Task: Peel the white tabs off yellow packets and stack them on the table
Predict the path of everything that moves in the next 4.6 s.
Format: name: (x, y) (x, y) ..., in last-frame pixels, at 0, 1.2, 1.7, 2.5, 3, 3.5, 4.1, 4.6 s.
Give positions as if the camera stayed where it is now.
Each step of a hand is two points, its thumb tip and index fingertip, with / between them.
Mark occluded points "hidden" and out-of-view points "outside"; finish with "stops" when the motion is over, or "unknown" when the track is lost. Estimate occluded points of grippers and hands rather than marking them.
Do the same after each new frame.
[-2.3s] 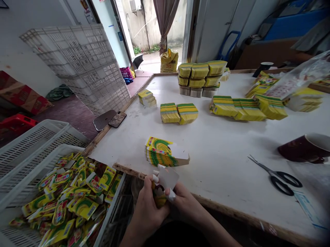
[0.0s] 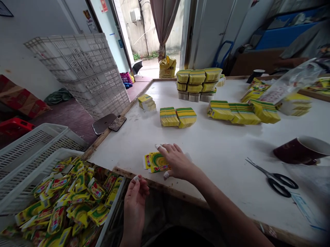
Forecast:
yellow and green carton: (159, 161) (141, 184) (141, 186) (154, 184) (160, 200) (162, 195) (158, 199) (158, 191)
right hand: (167, 175)/(157, 149) (167, 193)/(154, 171) (148, 205)/(151, 187) (163, 186)/(162, 190) (163, 205)/(160, 204) (165, 186)/(160, 173) (161, 200)/(150, 180) (168, 195)/(161, 191)

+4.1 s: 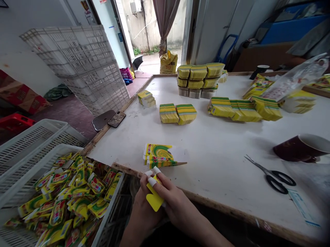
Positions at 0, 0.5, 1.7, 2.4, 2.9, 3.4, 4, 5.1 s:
yellow and green carton: (155, 194) (155, 186) hidden hidden hidden hidden hidden hidden
yellow and green carton: (160, 151) (160, 151) (161, 150) (132, 188) (140, 191) (135, 189) (149, 184) (163, 198)
left hand: (165, 194)/(155, 176) (158, 195)/(153, 175) (149, 177)/(151, 173) (116, 190)/(132, 175) (128, 190)/(143, 175) (120, 193)/(135, 178) (138, 187)/(143, 178) (167, 207)/(163, 184)
right hand: (159, 196)/(148, 176) (165, 191)/(159, 187) (172, 161)/(168, 148) (148, 207)/(150, 184) (151, 203)/(154, 176) (146, 207)/(148, 178) (155, 192)/(155, 187) (163, 196)/(154, 174)

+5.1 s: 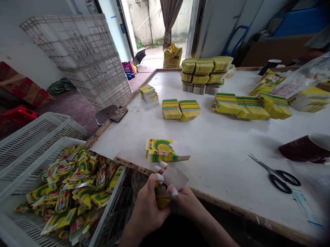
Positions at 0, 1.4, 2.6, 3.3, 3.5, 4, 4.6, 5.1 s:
yellow and green carton: (162, 146) (162, 145) (154, 188) (163, 192) (159, 186) (158, 182) (86, 184) (86, 184)
yellow and green carton: hidden hidden (162, 145) (162, 145) (162, 145) (162, 145) (161, 145) (133, 180)
left hand: (168, 201)/(164, 179) (121, 169)/(123, 165) (123, 187)/(138, 162) (167, 199)/(164, 178) (165, 193)/(155, 167) (161, 192)/(157, 171) (107, 173)/(122, 165) (124, 184)/(140, 168)
right hand: (164, 190)/(155, 169) (176, 153)/(170, 141) (167, 184)/(159, 186) (165, 187)/(152, 171) (162, 189)/(153, 169) (167, 189)/(160, 184) (176, 154)/(169, 144) (151, 194)/(152, 172)

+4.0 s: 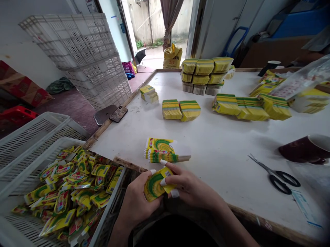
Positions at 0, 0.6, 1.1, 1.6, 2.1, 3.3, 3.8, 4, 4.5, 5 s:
yellow and green carton: (158, 183) (85, 186) (85, 186) (85, 186) (85, 186) (85, 186) (85, 186) (85, 186) hidden hidden
yellow and green carton: (162, 145) (161, 146) (134, 182) (149, 181) (162, 189) (161, 187) (145, 179) (128, 182) (90, 189) (90, 189)
yellow and green carton: hidden hidden (161, 145) (161, 145) (161, 145) (161, 145) (161, 145) (161, 145) (150, 161) (145, 175)
left hand: (161, 194)/(157, 172) (106, 174)/(121, 166) (124, 186)/(140, 169) (144, 181)/(144, 176) (170, 197)/(158, 170) (166, 198)/(158, 170) (147, 185)/(137, 164) (102, 177)/(123, 166) (135, 174)/(142, 164) (137, 182)/(147, 172)
right hand: (168, 190)/(161, 186) (176, 155)/(169, 144) (152, 195)/(152, 173) (167, 182)/(164, 183) (171, 180)/(174, 157) (168, 195)/(156, 185) (165, 183)/(165, 157) (175, 154)/(169, 144) (165, 169)/(165, 158) (152, 189)/(154, 177)

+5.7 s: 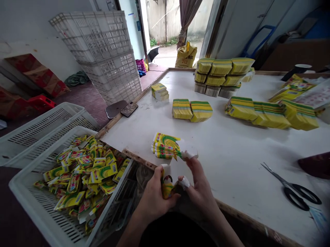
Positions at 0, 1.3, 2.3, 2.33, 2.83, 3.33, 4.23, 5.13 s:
yellow and green carton: (169, 142) (169, 142) (167, 141) (167, 141) (161, 154) (156, 168) (171, 183) (163, 179)
left hand: (178, 194)/(167, 167) (169, 196)/(168, 176) (148, 165)/(150, 160) (149, 165)/(151, 161) (146, 169)/(152, 159) unknown
right hand: (179, 174)/(184, 154) (176, 193)/(165, 191) (182, 151)/(175, 141) (182, 151)/(175, 141) (175, 166)/(174, 150) (161, 182)/(161, 170) (172, 173)/(164, 165) (174, 184)/(167, 178)

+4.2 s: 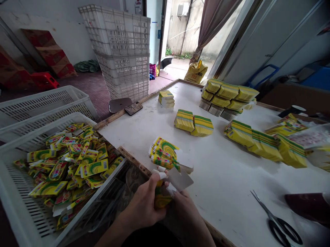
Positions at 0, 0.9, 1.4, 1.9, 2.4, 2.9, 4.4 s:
yellow and green carton: (164, 191) (157, 185) (98, 155) (89, 161) stops
yellow and green carton: (167, 148) (167, 148) (167, 148) (166, 148) (141, 172) (150, 175) (168, 192)
left hand: (163, 205)/(163, 177) (156, 194)/(159, 174) (107, 164)/(121, 158) (144, 168)/(146, 164) (131, 173)/(140, 160) (142, 171)/(144, 166) (164, 201)/(166, 178)
right hand: (166, 181)/(158, 171) (166, 193)/(160, 185) (172, 162)/(174, 149) (176, 159)/(174, 149) (155, 181)/(159, 166) (158, 184)/(159, 182) (168, 187)/(165, 166)

